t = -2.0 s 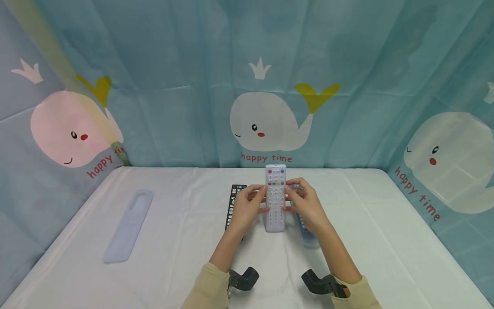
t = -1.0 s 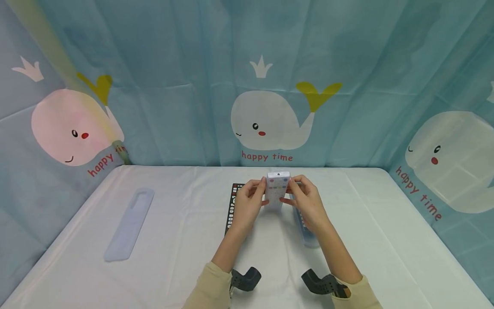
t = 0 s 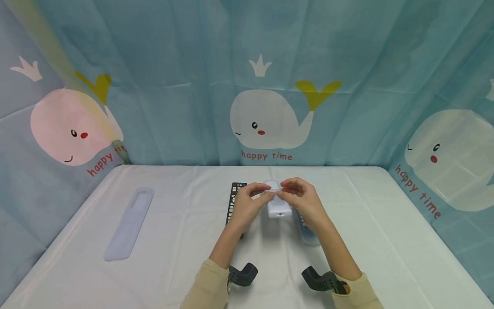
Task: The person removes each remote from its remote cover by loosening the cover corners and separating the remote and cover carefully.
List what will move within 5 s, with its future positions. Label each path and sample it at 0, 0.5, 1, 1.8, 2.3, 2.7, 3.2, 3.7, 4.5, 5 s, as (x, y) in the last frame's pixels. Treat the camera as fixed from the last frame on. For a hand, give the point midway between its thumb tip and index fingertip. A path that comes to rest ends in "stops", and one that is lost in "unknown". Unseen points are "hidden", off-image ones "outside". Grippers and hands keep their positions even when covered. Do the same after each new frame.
left hand: (268, 192) (265, 191) (264, 191) (263, 189) (261, 188) (262, 187) (263, 184) (261, 181) (263, 176) (264, 176)
right hand: (275, 189) (274, 190) (275, 189) (276, 188) (275, 186) (277, 181) (277, 176) (273, 176) stops

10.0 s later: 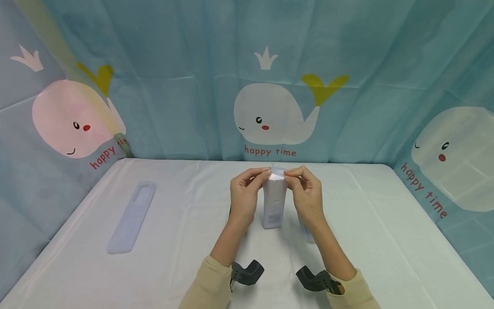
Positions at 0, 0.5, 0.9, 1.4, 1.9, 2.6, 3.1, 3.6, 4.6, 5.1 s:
left hand: (264, 170) (265, 172) (266, 172) (266, 172) (265, 171) (261, 171) (260, 170) (260, 169) (260, 176) (260, 182)

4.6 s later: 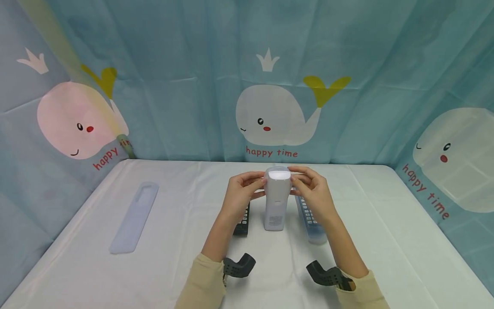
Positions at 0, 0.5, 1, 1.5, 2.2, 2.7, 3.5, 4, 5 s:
left hand: (261, 177) (262, 183) (262, 186) (261, 185) (265, 198) (265, 199) (264, 203) (265, 206) (265, 208)
right hand: (286, 173) (285, 178) (284, 186) (283, 188) (278, 197) (277, 199) (276, 202) (276, 206) (276, 209)

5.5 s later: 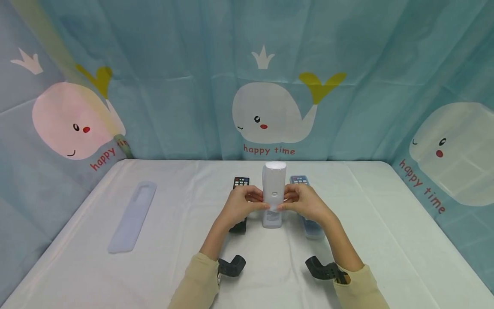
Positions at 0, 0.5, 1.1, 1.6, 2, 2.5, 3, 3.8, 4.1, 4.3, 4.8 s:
translucent silicone remote cover: (273, 207) (274, 205) (274, 204) (274, 204) (273, 204) (272, 203) (269, 202) (263, 203) stops
left hand: (262, 203) (263, 200) (263, 197) (263, 197) (262, 196) (262, 196) (260, 194) stops
right hand: (273, 204) (274, 200) (275, 197) (276, 191) (277, 190) (280, 186) (285, 183) stops

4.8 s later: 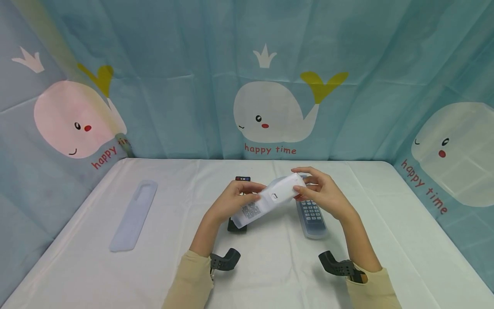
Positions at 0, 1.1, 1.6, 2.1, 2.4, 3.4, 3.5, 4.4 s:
white remote control: (269, 199) (274, 193) (276, 189) (276, 186) stops
translucent silicone remote cover: (263, 203) (267, 197) (268, 193) (268, 189) stops
left hand: (259, 194) (254, 191) (243, 192) (239, 190) (239, 190) (236, 191) stops
right hand: (289, 181) (297, 177) (300, 175) (302, 173) stops

